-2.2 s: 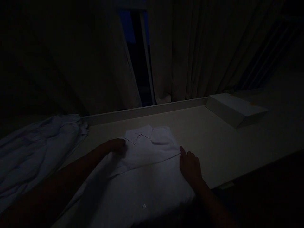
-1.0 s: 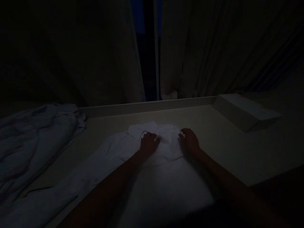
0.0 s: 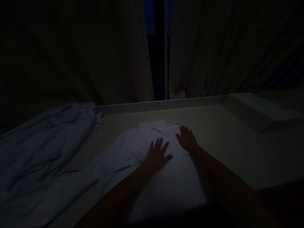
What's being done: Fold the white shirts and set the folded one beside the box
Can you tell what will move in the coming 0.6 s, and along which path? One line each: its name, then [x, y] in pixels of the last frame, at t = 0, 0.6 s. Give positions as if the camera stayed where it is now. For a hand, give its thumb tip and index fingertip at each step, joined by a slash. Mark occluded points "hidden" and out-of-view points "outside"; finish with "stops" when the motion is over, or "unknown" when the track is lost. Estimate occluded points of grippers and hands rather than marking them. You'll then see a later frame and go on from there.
white collared shirt: [164, 174] [153, 172]
left hand: [172, 156]/[169, 143] [111, 157]/[107, 168]

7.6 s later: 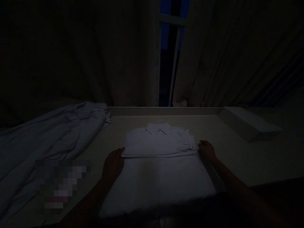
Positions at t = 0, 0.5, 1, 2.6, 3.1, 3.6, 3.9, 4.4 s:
white collared shirt: [160, 166] [160, 166] [161, 164] [176, 160] [173, 162] [165, 167] [166, 166] [163, 167]
right hand: [198, 146]/[197, 142] [199, 151]/[200, 152] [199, 151]/[200, 152] [203, 150]/[202, 148] [204, 148]/[204, 145] [198, 142]/[200, 145] [199, 140]/[200, 143] [195, 141]/[196, 144]

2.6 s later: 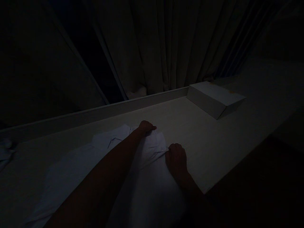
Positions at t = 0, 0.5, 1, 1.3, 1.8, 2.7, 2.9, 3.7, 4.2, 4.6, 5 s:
white collared shirt: [131, 187] [128, 189] [125, 194] [120, 199] [114, 204] [114, 203] [111, 203] [113, 198] [112, 197] [114, 194] [113, 197]
right hand: [171, 151]/[169, 151] [171, 150]/[170, 145] [163, 143]/[168, 143] [164, 141]/[167, 142] [158, 143]/[162, 146] [146, 161]/[151, 148] [145, 157]/[148, 146] [139, 144]/[146, 132] [136, 143]/[144, 131] [126, 140]/[129, 132] [120, 142]/[124, 131]

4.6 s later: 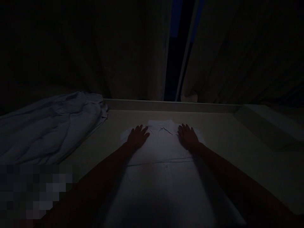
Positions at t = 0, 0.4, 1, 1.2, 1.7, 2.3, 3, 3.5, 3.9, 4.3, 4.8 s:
left hand: [149, 134]/[147, 128] [147, 134]/[141, 125] [136, 158]/[136, 144] [136, 156]/[136, 143] [139, 161]/[134, 148] [137, 158]/[134, 145] [136, 154]/[133, 142] [135, 174]/[131, 158] [135, 172]/[130, 156] [135, 172]/[130, 157] [135, 169]/[130, 154]
right hand: [180, 133]/[181, 127] [176, 132]/[177, 125] [188, 155]/[189, 144] [187, 153]/[189, 143] [186, 149]/[187, 140] [184, 146]/[186, 137] unknown

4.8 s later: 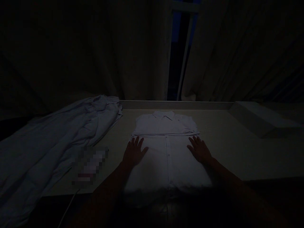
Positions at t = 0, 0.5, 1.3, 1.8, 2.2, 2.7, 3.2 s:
white collared shirt: [167, 149] [166, 149] [166, 150] [167, 151] [167, 153] [167, 154] [168, 158]
right hand: [188, 147]/[189, 139] [188, 143]/[190, 136] [199, 153]/[201, 145] [200, 153]/[202, 145] [212, 178]/[217, 169] [217, 180]/[222, 178] [211, 191]/[210, 187]

